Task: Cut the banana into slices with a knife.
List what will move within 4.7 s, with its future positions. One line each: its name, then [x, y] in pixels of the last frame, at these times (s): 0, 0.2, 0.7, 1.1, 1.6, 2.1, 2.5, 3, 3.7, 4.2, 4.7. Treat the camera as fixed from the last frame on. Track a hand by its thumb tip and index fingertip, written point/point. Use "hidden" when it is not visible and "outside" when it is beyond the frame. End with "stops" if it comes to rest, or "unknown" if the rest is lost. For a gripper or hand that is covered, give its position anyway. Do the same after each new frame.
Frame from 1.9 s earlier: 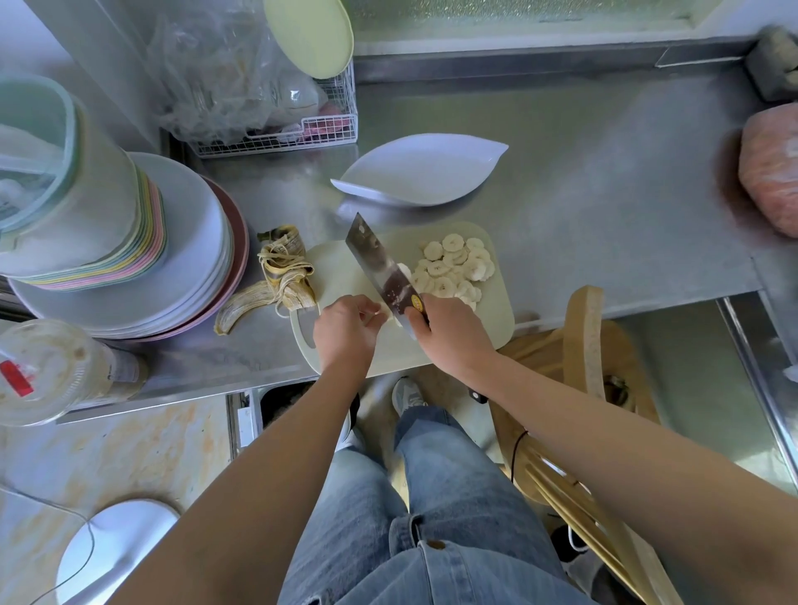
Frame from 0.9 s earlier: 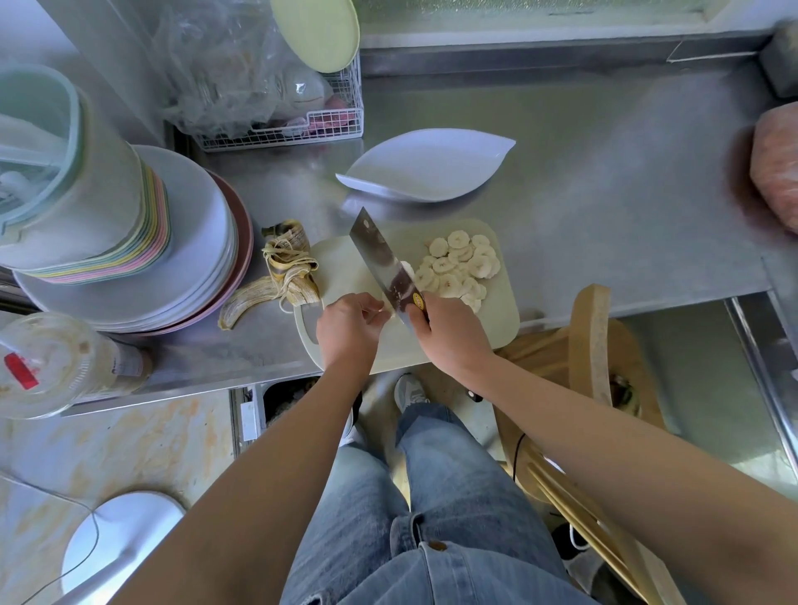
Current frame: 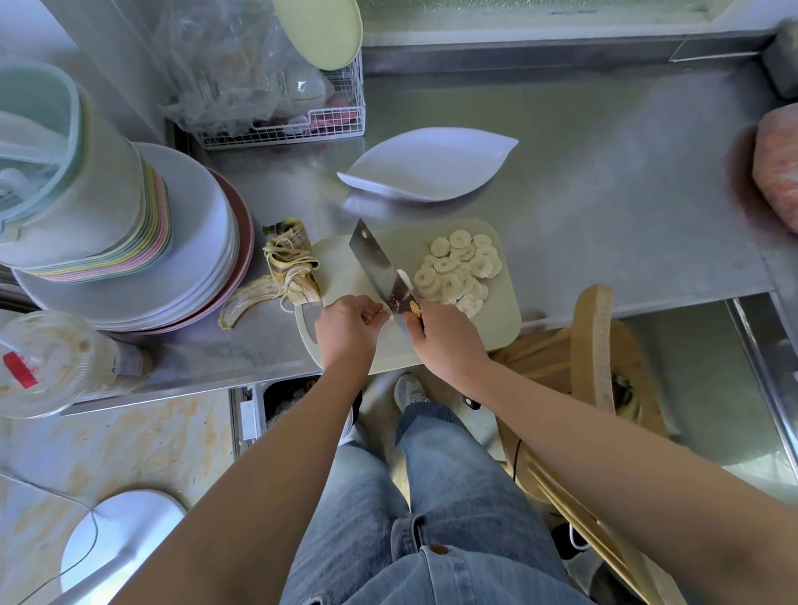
cleaver with black handle: [394, 287] [390, 286] [396, 283] [395, 288] [387, 288] [395, 285] [391, 289] [397, 283] [394, 289] [384, 288] [413, 278]
right hand: [410, 310]/[424, 326] [405, 309]/[417, 323] [412, 304]/[425, 318] [412, 308]/[426, 324] [399, 312]/[413, 323] [411, 307]/[426, 324] [406, 310]/[420, 325] [410, 305]/[426, 326] [407, 310]/[424, 329] [395, 314]/[406, 328] [423, 300]/[441, 320]

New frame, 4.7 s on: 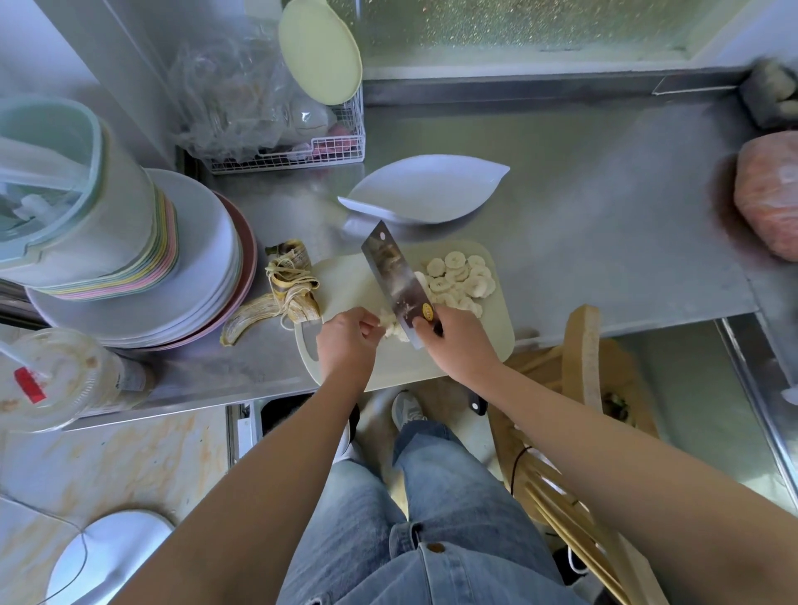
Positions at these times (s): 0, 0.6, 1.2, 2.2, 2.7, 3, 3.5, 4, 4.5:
cleaver with black handle: [409, 297] [410, 299] [388, 319] [371, 323] [368, 330] [365, 337] [361, 332] [353, 321] [354, 316]
left hand: [380, 325]/[378, 323] [404, 290]/[407, 301] [390, 320]/[397, 323] [377, 328]/[388, 335] [364, 331]/[363, 347] [365, 337]/[359, 350] [345, 334]/[344, 345] [340, 327]/[337, 338] [337, 322]/[337, 332]
right hand: [419, 318]/[436, 337] [426, 320]/[427, 315] [404, 330]/[386, 311] [380, 326]/[371, 292] [372, 321]/[358, 290] [374, 317]/[360, 289] [389, 312]/[389, 285] [384, 333]/[363, 301] [390, 334]/[367, 300]

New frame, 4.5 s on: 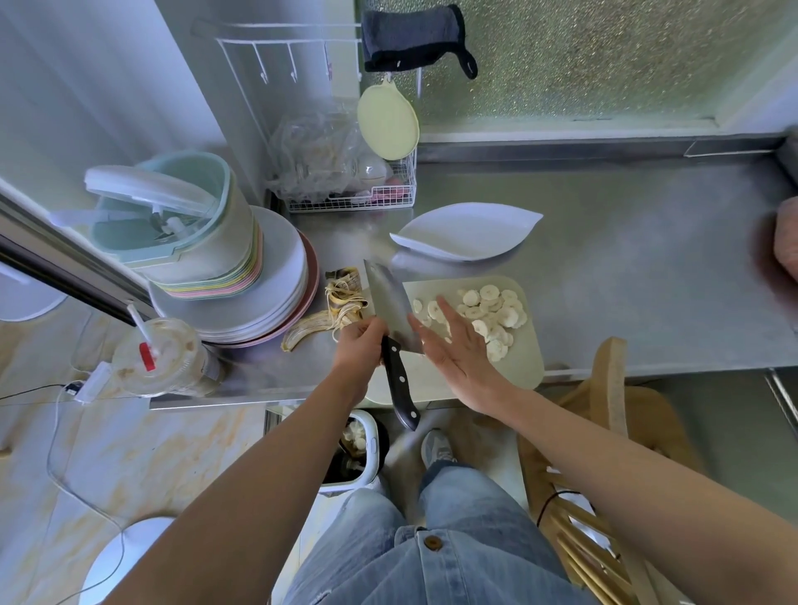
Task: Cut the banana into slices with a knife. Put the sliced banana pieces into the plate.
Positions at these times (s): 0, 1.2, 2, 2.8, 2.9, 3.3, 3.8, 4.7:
cleaver with black handle: [397, 328] [437, 278] [536, 314] [530, 330] [538, 333] [537, 335] [512, 338] [515, 318]
bunch of banana slices: [493, 313] [493, 313] [493, 313] [493, 313] [493, 313] [493, 313] [483, 297] [501, 263]
left hand: [382, 333]/[382, 340] [432, 295]/[433, 281] [438, 341]/[425, 309] [428, 333]/[416, 308] [427, 331]/[416, 307] [427, 328]/[415, 307] [427, 326]/[423, 302] [419, 319]/[411, 306]
right hand: [427, 343]/[409, 315] [445, 314]/[445, 293] [541, 341]/[539, 331] [541, 345]/[536, 352] [553, 338]/[544, 352] [551, 341]/[549, 359] [523, 343]/[530, 359] [532, 318]/[524, 337]

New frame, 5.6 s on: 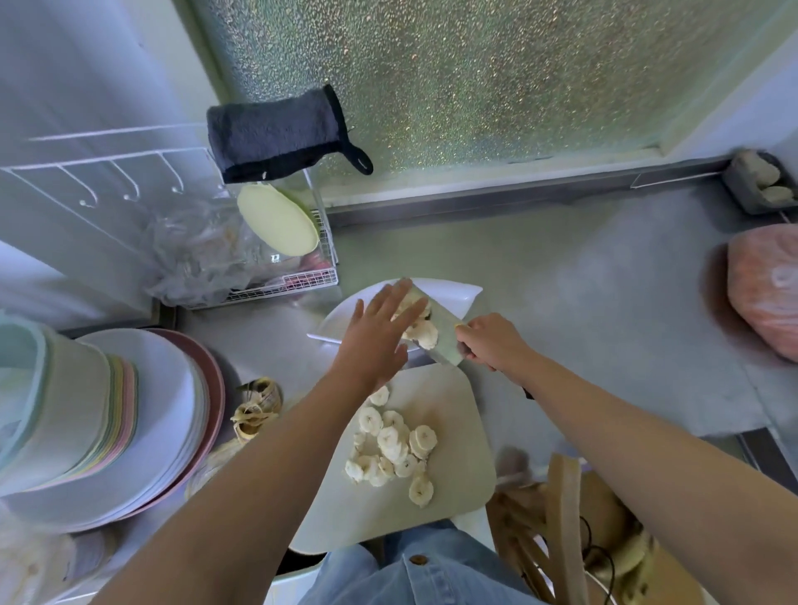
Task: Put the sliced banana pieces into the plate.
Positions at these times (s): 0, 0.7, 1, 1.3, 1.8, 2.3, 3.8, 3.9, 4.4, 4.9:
cleaver with black handle: [446, 334] [455, 329] [453, 324] [447, 327] [442, 326] [444, 329] [441, 396] [448, 419] [456, 478] [426, 459]
bunch of banana slices: [415, 319] [396, 314] [372, 312] stops
left hand: [404, 341]/[423, 296] [374, 341]/[391, 321] [380, 318]/[378, 289] [381, 325]/[369, 298] [391, 327]/[415, 295] [393, 323]/[402, 291] [365, 410]/[369, 390] [362, 431]/[367, 406] [360, 484]/[359, 443] [369, 474]/[367, 433]
right hand: [464, 336]/[467, 353] [475, 335]/[480, 352] [475, 327]/[486, 345] [470, 330]/[480, 350] [460, 327]/[474, 345] [469, 333]/[483, 350] [457, 403]/[473, 432] [468, 425]/[476, 457] [471, 489]/[475, 520] [433, 464]/[446, 494]

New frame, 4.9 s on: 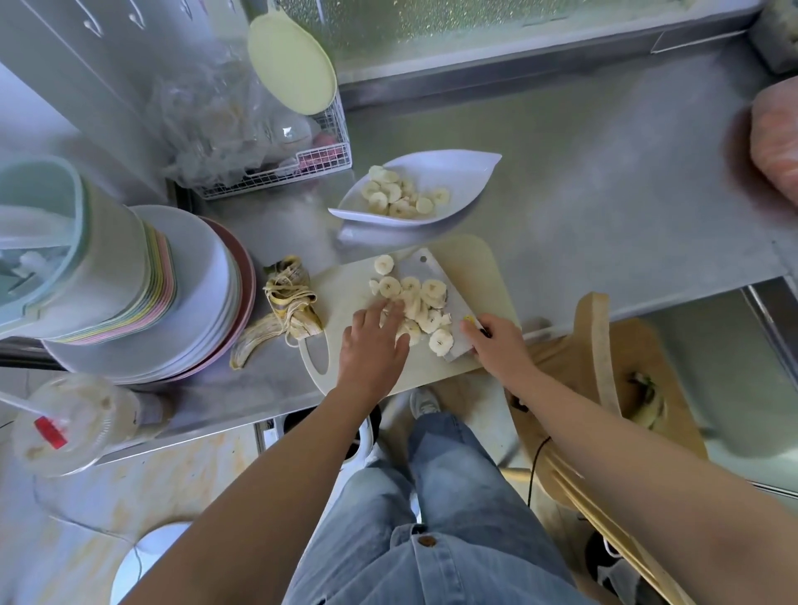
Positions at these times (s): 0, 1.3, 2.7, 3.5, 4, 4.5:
cleaver with black handle: [456, 317] [457, 164] [462, 187] [465, 186] [460, 183] [461, 181]
bunch of banana slices: [423, 303] [432, 147] [417, 171] [419, 202] stops
left hand: [403, 332]/[397, 299] [424, 218]/[443, 185] [451, 187]/[453, 165] [419, 204]/[419, 189] [441, 188]/[438, 162] [443, 188]/[439, 156]
right hand: [463, 321]/[478, 346] [464, 173]/[469, 190] [472, 188]/[485, 208] [487, 186]/[502, 207] [480, 183]/[492, 205] [479, 184]/[494, 204]

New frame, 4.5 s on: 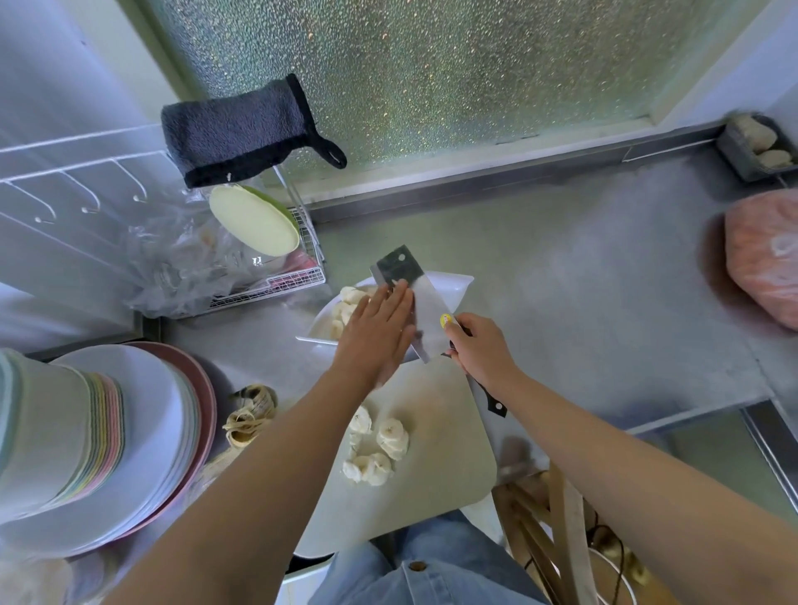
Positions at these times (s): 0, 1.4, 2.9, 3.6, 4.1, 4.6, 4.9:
cleaver with black handle: [429, 316] [431, 318] [357, 363] [354, 360] [359, 353] [369, 357] [405, 395]
left hand: [410, 323]/[408, 287] [320, 282]/[351, 288] [337, 348]/[348, 363] [326, 346]/[335, 357] [334, 340]/[348, 351] [347, 355]/[364, 353] [340, 412]/[349, 396]
right hand: [448, 316]/[462, 342] [451, 318]/[465, 343] [361, 327]/[361, 301] [358, 310]/[363, 294] [360, 319]/[377, 287] [377, 394]/[375, 339] [427, 406]/[439, 432]

